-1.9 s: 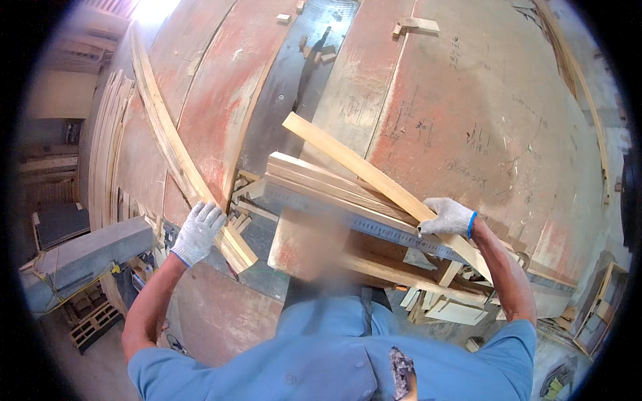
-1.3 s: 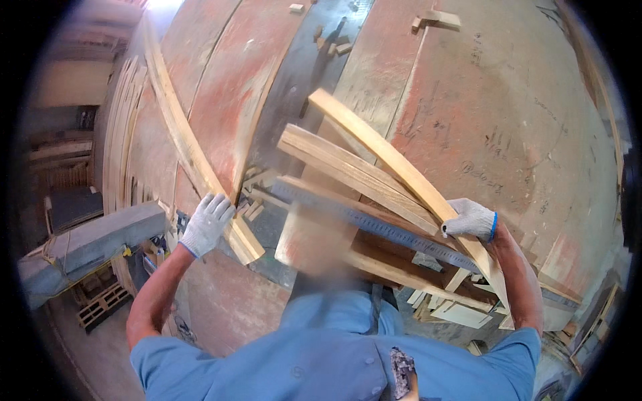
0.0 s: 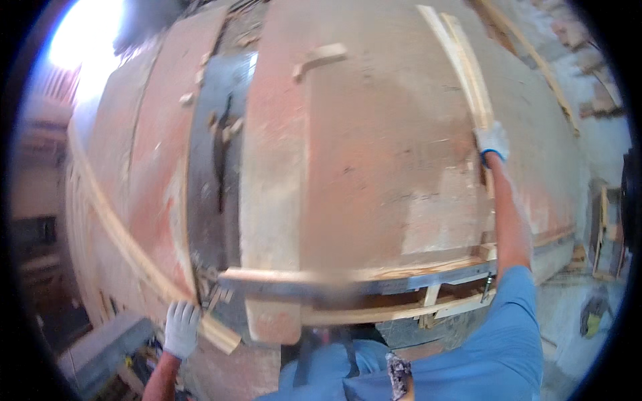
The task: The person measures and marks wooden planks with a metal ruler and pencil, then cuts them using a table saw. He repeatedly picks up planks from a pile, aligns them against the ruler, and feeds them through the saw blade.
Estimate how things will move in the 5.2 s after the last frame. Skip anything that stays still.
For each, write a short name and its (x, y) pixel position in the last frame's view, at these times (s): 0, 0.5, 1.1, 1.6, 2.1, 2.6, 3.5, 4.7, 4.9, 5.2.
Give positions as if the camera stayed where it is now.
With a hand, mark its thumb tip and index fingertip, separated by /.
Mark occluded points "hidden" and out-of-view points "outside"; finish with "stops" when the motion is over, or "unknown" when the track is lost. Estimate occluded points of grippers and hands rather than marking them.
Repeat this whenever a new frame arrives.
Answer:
bundle of pale wooden slats: (478, 98) (486, 112) stops
bundle of long wooden planks: (125, 246) (138, 266) (134, 275) (187, 281) (247, 248) (277, 233) (309, 249) (253, 221) (263, 210) (283, 194)
sliding saw fence with metal ruler: (391, 285) (391, 285) (391, 285) (391, 285) (391, 285) (391, 285) (391, 285) (377, 237) (378, 223) (377, 209)
left hand: (198, 326)/(197, 308) (199, 323)/(204, 305) (252, 321)/(251, 313) (165, 258)/(155, 229) (149, 215)/(148, 194) (162, 232)/(156, 209) (201, 247)/(200, 220) (334, 215)/(316, 198) (335, 212)/(324, 194) (222, 238)/(211, 216)
right hand: (478, 131)/(496, 125) (249, 335)/(247, 315) (272, 334)/(279, 317) (414, 337)/(422, 312) (451, 273)/(452, 243) (366, 236)/(380, 218) (427, 232)/(434, 220) (394, 241)/(395, 205) (397, 227)/(398, 189) (407, 216)/(404, 184)

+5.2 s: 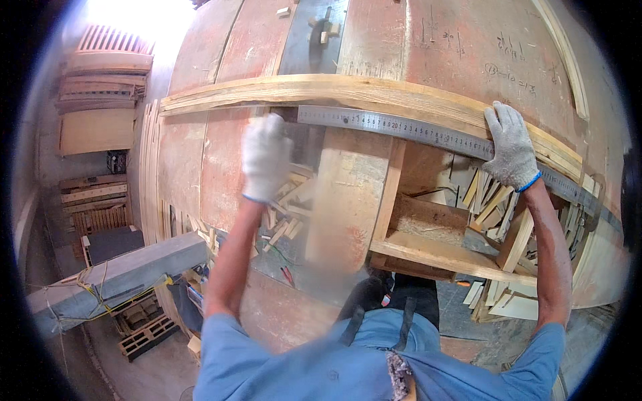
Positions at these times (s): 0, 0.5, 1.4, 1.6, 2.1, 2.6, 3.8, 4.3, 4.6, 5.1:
bundle of long wooden planks: (361, 92) (361, 95) (232, 141) (233, 174) (225, 200) (220, 191) (220, 191) (220, 191) (220, 191) (201, 177)
bundle of pale wooden slats: hidden hidden (443, 158) (403, 197) (349, 227) (374, 219) hidden (573, 78) outside outside
sliding saw fence with metal ruler: (461, 142) (458, 145) (474, 123) (470, 137) (453, 249) (466, 256) stops
left hand: (290, 143)/(282, 117) (249, 108)/(252, 75) (246, 158)/(245, 127) (251, 194)/(248, 161) (252, 226)/(251, 196) (299, 193)/(289, 177) (372, 204)/(371, 194) (386, 203)/(380, 192) (390, 202)/(382, 204) (283, 270)/(284, 261)
right hand: (493, 152)/(490, 108) (488, 162)/(492, 109) (489, 94)/(503, 99) (490, 108)/(505, 113) (477, 220)/(490, 209) (476, 224)/(490, 207) (568, 102)/(588, 101) (582, 107)/(587, 98) (502, 99)/(511, 76) (250, 219)/(242, 174)

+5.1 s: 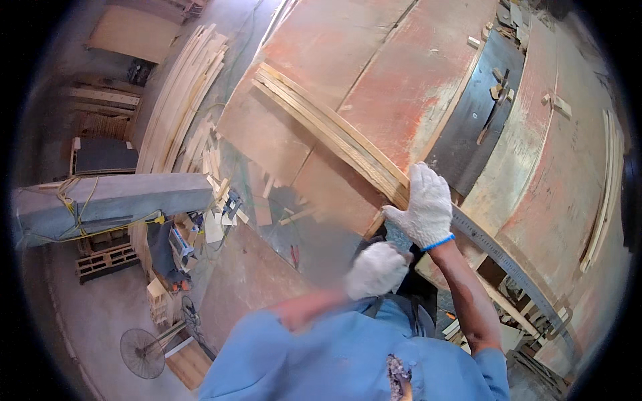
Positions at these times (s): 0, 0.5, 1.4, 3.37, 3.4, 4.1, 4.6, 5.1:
bundle of long wooden planks: (341, 135) (352, 150) (516, 236) (505, 222) (505, 222) (506, 219) (488, 190) (469, 181)
left hand: (403, 267)/(407, 259) (341, 194)/(346, 169) (519, 253)/(537, 235) (535, 253)/(541, 243) (535, 253)/(541, 242) (538, 253)/(542, 244) (513, 218)/(517, 212) (454, 189)/(482, 163)
right hand: (393, 208)/(417, 164) (377, 196)/(393, 176) (539, 273)/(550, 251) (554, 265)/(555, 262) (555, 265)/(555, 262) (558, 263)/(557, 262) (540, 236)/(543, 232) (508, 208)/(515, 200)

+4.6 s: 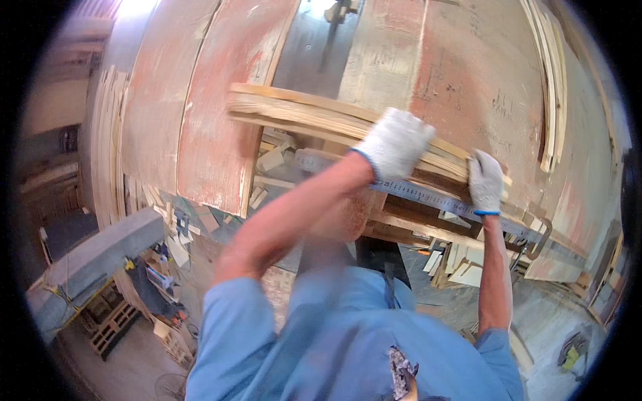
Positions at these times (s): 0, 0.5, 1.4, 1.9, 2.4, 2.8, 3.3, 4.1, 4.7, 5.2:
bundle of long wooden planks: (371, 128) (343, 127) (367, 136) (368, 137) (347, 133) (352, 134) (367, 140) (373, 141) (386, 146) (364, 134)
left hand: (412, 151)/(416, 142) (323, 143)/(346, 102) (243, 119)/(252, 85) (242, 123)/(251, 89) (223, 123)/(230, 89) (229, 123)/(235, 88) (242, 125)/(250, 89) (245, 126)/(253, 88) unknown
right hand: (472, 160)/(476, 154) (404, 140)/(411, 129) (399, 140)/(407, 140) (404, 137)/(409, 144) (376, 130)/(382, 136) (385, 132)/(390, 137) (400, 133)/(405, 140) (406, 134)/(411, 140) (407, 133)/(412, 139) (412, 133)/(414, 136)

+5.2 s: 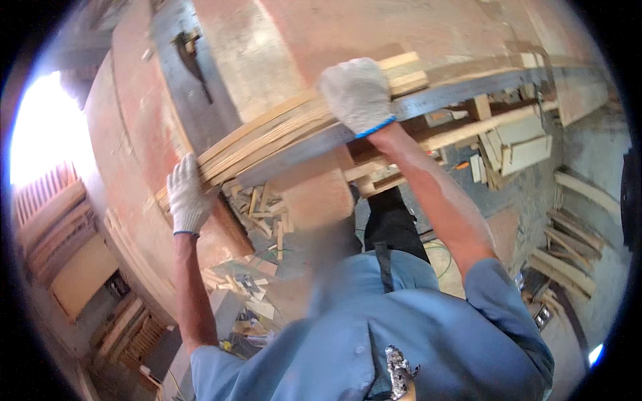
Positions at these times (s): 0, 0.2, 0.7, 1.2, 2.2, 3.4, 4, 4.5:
bundle of long wooden planks: (291, 122) (277, 127) (280, 125) (291, 117) (281, 121) (266, 121) (271, 124) (259, 111)
sliding saw fence with metal ruler: (411, 105) (411, 105) (411, 105) (411, 105) (411, 105) (387, 97) (381, 114) (370, 96)
left hand: (213, 184)/(194, 153) (272, 164)/(253, 129) (309, 100)/(301, 82) (306, 107)/(299, 83) (304, 95)/(295, 78) (323, 81)/(303, 75) (332, 96)/(299, 75) (322, 81)/(297, 70)
right hand: (326, 85)/(331, 86) (323, 84)/(330, 85) (337, 75)/(338, 70) (419, 64)/(416, 56) (345, 92)/(355, 69) (355, 75)/(357, 50) (397, 79)/(397, 51) (390, 60)/(392, 38)

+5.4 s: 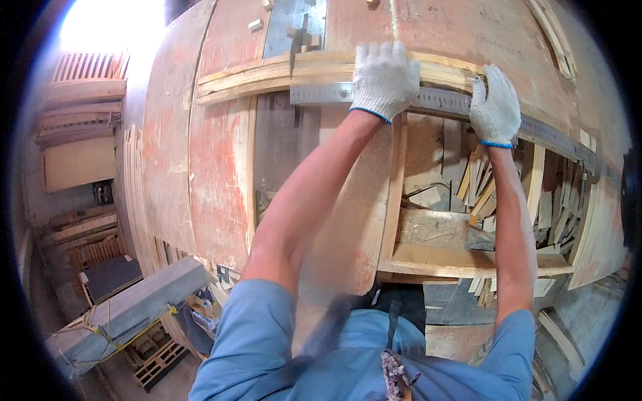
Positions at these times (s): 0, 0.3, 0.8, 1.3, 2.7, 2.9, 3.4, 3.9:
bundle of long wooden planks: (346, 69) (397, 69) (398, 99) (392, 174) (484, 43) (515, 18) (513, 31) (513, 31)
bunch of short wooden offcuts: hidden (247, 81) (247, 81) (247, 81) (247, 81) (247, 81) (250, 74) (250, 67)
sliding saw fence with metal ruler: (451, 102) (456, 101) (468, 138) (446, 214) (466, 202) stops
left hand: (413, 60)/(400, 55) (411, 57)/(400, 54) (408, 94)/(399, 80) (353, 179)/(339, 154) (275, 166)/(270, 151) (255, 132)/(250, 111) (246, 98)/(247, 88) (245, 88)/(243, 71)
right hand: (476, 80)/(487, 67) (492, 78)/(502, 74) (506, 126)/(514, 141) (437, 182)/(450, 149) (503, 99)/(521, 78) (518, 72)/(532, 57) (419, 164)/(430, 151) (424, 163)/(433, 155)

